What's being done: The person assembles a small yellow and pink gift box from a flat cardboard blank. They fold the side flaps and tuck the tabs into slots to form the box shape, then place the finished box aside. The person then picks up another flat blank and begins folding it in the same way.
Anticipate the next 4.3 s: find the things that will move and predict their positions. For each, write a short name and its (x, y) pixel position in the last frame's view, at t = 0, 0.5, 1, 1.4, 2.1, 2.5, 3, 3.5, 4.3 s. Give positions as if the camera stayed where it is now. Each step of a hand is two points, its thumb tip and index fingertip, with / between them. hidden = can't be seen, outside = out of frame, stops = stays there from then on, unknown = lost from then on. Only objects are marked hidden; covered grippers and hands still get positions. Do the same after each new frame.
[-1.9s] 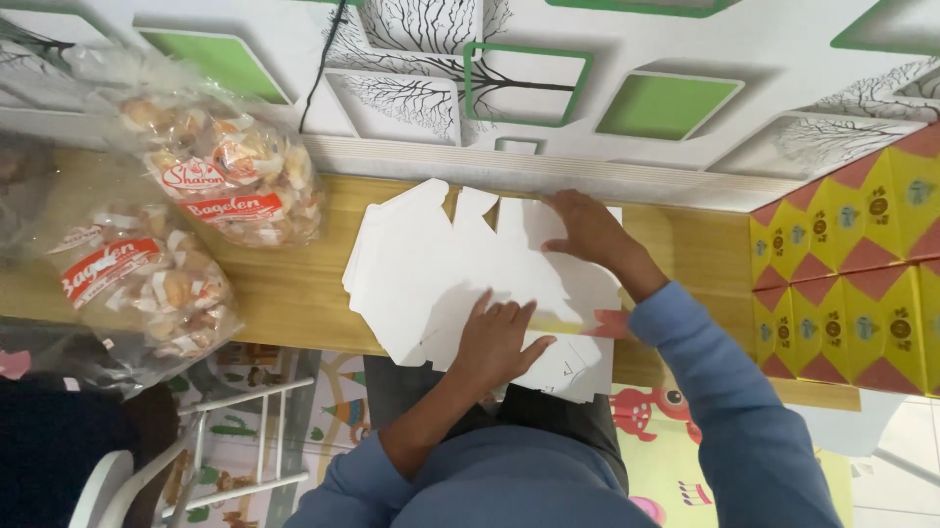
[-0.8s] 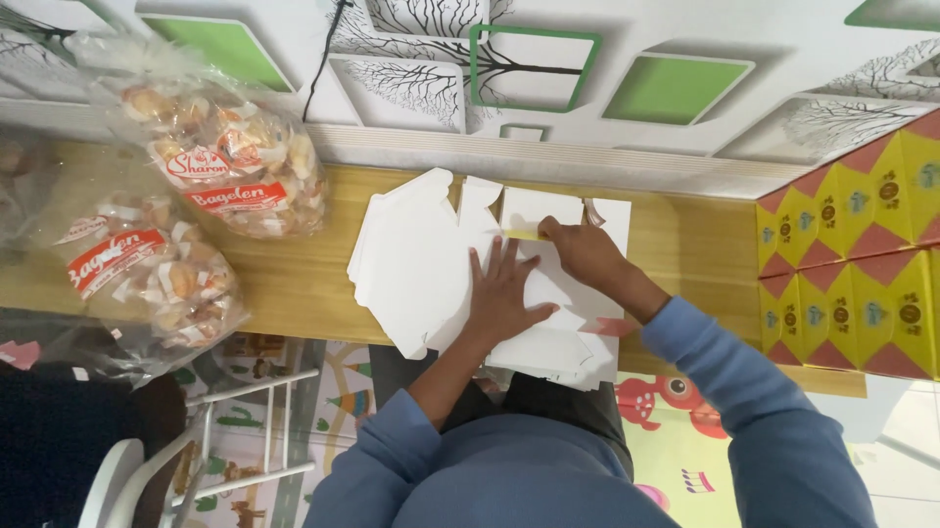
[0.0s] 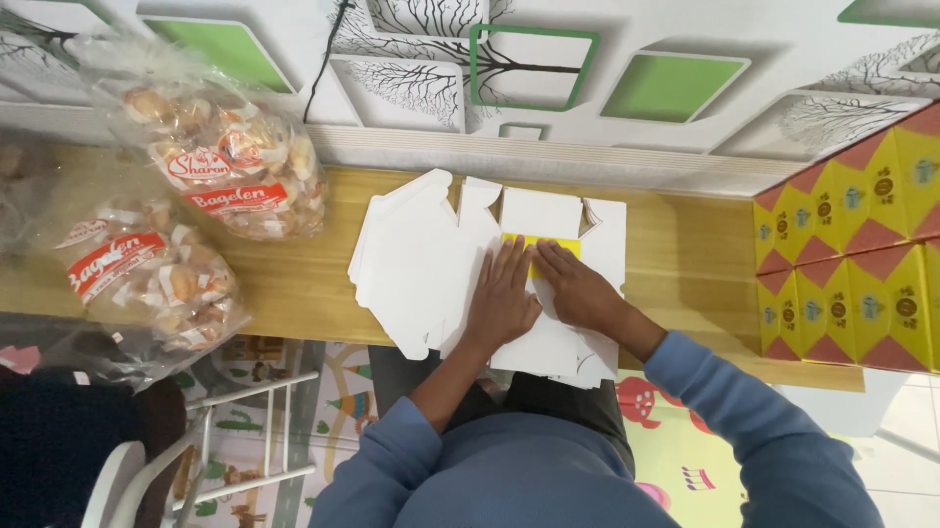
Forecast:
left hand: (533, 298)/(530, 249) (539, 287)/(529, 248) (551, 284)/(529, 244) (550, 279)/(545, 240) (572, 274)/(576, 241) (570, 272)/(575, 240) (570, 273)/(574, 240) (571, 276)/(573, 242) (574, 279)/(583, 245)
right hand: (560, 290)/(534, 255) (540, 275)/(527, 243) (552, 270)/(544, 251) (585, 256)/(569, 236) (602, 221)/(596, 197) (605, 207)/(602, 186) (613, 226)/(608, 204) (611, 265)/(604, 262) (606, 277)/(592, 249)

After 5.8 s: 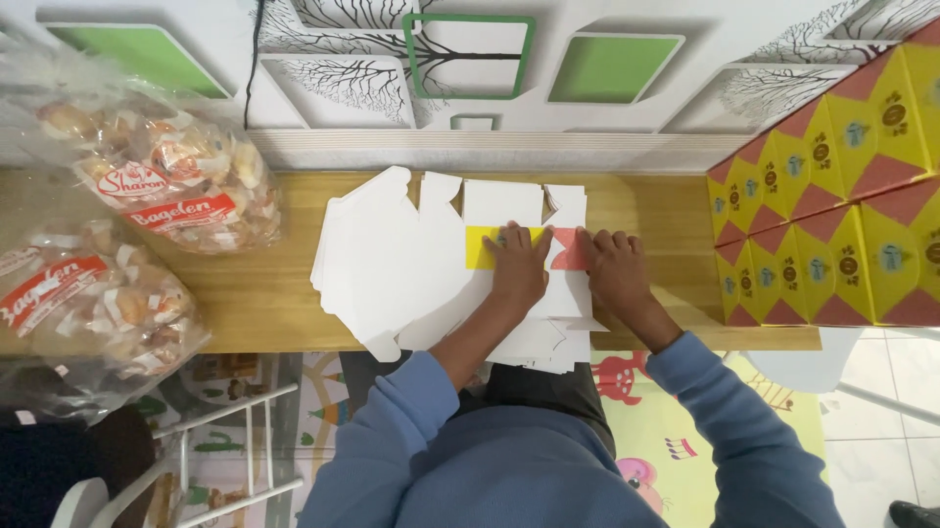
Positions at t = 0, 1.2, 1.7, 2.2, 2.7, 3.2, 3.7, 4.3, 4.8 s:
white, yellow and pink cardboard box blank: (461, 270) (456, 269) (486, 286) (421, 314) (496, 282) (521, 296) stops
left hand: (542, 272)/(545, 234) (456, 260)/(430, 229) (452, 300)/(432, 264) (399, 289)/(365, 254) (512, 382)/(517, 332) (568, 374)/(549, 317) (526, 323)/(514, 277) (522, 309)/(496, 258) (507, 298)/(478, 254)
right hand: (593, 270)/(585, 241) (564, 266)/(570, 218) (624, 239)/(613, 227) (551, 255)/(539, 256) (651, 220)/(655, 189) (510, 233)/(502, 196) (474, 195)/(484, 185) (495, 240)/(495, 230) (509, 275)/(489, 259)

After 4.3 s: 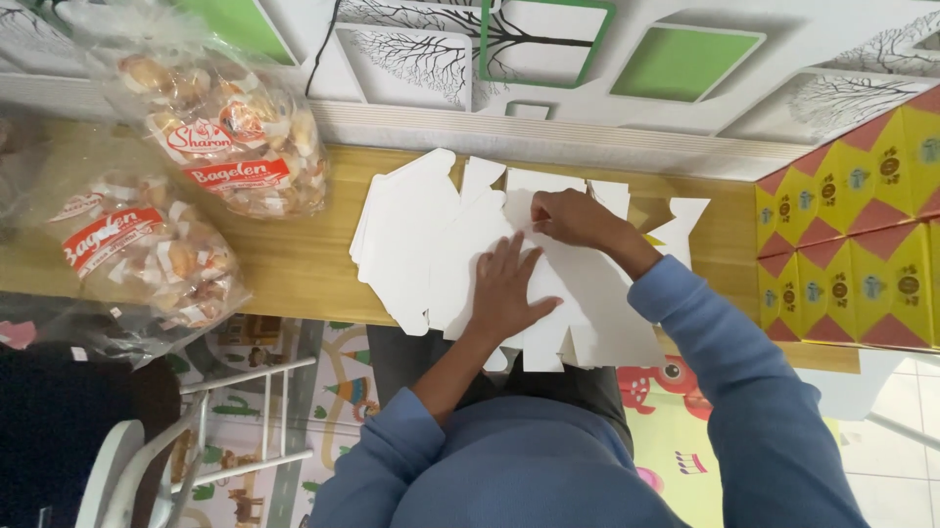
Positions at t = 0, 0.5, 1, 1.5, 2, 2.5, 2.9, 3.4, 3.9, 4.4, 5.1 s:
left hand: (559, 300)/(537, 248) (543, 289)/(519, 242) (530, 285)/(526, 241) (539, 285)/(527, 236) (540, 292)/(523, 242) (541, 283)/(520, 242) (540, 282)/(523, 239) (493, 297)/(482, 263) (512, 302)/(494, 261) (495, 279)/(463, 243) (480, 274)/(454, 242)
right hand: (537, 229)/(537, 221) (548, 266)/(528, 248) (546, 266)/(535, 253) (534, 264)/(536, 249) (538, 264)/(539, 246) (544, 263)/(551, 246) (541, 266)/(541, 247) (500, 198)/(490, 191) (485, 215)/(480, 191) (493, 227)/(487, 221) (480, 267)/(477, 240)

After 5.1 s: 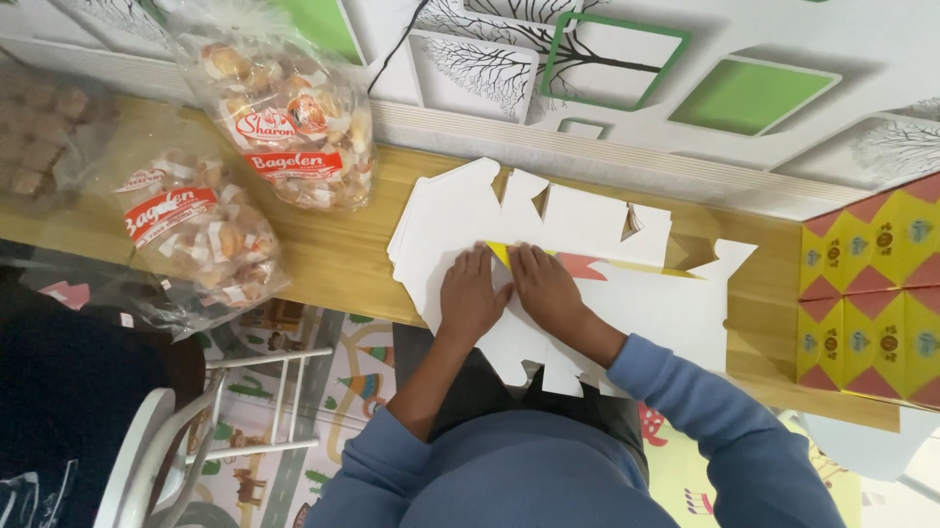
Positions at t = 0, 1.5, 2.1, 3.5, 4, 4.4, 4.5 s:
left hand: (512, 286)/(489, 251) (515, 295)/(500, 248) (509, 285)/(496, 250) (494, 391)/(491, 321) (503, 338)/(509, 322) (504, 336)/(508, 324) (507, 331)/(507, 323)
right hand: (514, 279)/(514, 251) (510, 272)/(509, 254) (527, 281)/(526, 258) (514, 401)/(514, 342) (519, 357)/(515, 344) (540, 345)/(538, 332) (540, 348)/(538, 333)

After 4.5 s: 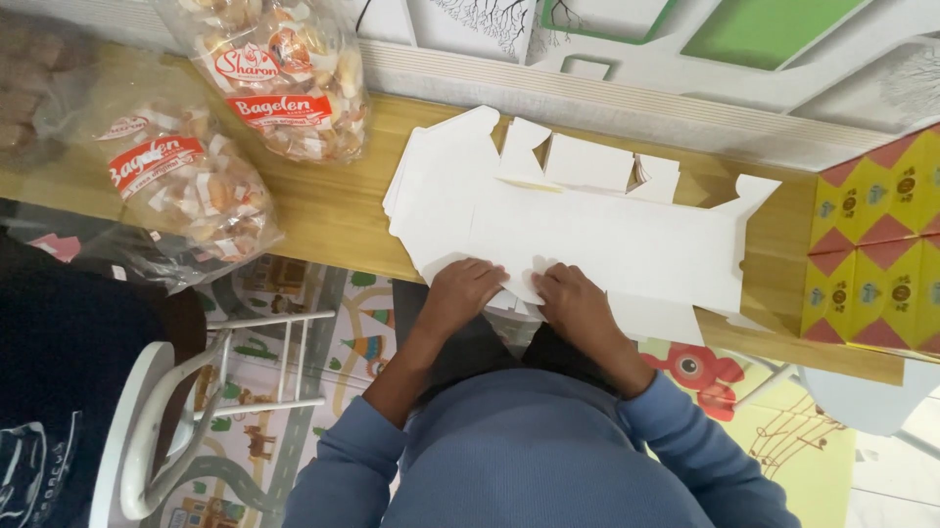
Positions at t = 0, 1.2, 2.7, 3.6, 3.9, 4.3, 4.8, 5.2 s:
white, yellow and pink cardboard box blank: (605, 246) (607, 244) (601, 236) (593, 237) (572, 243) stops
left hand: (506, 283)/(507, 275) (490, 261)/(492, 258) (481, 254)/(486, 252) (551, 327)/(566, 300) (522, 315)/(541, 298) (536, 290)/(536, 285) (529, 263)/(526, 245) (524, 278)/(523, 274)
right hand: (540, 301)/(538, 285) (522, 267)/(528, 261) (584, 282)/(594, 276) (616, 315)/(601, 298) (595, 321)/(582, 304) (579, 318)/(579, 284) (563, 284)/(569, 284) (556, 284)/(570, 281)

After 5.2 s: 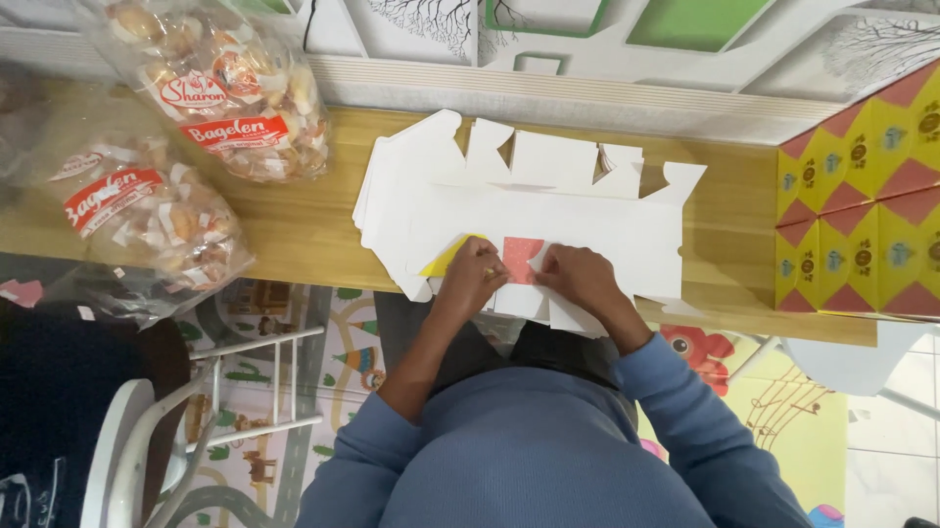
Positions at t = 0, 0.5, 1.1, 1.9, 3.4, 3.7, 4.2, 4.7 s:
white, yellow and pink cardboard box blank: (552, 239) (554, 239) (554, 240) (546, 237) (550, 240) (550, 239) (538, 195) (514, 261)
left hand: (503, 277)/(501, 273) (502, 277)/(500, 276) (504, 276)/(505, 273) (517, 302)/(538, 274) (573, 327)/(580, 281) (569, 315)/(578, 279) (532, 228)/(542, 198) (574, 281)/(571, 269)
right hand: (534, 281)/(549, 276) (528, 281)/(535, 275) (552, 281)/(554, 275) (597, 331)/(584, 312) (651, 284)/(671, 295) (656, 275)/(689, 257) (708, 245)/(674, 246) (645, 252)/(652, 228)

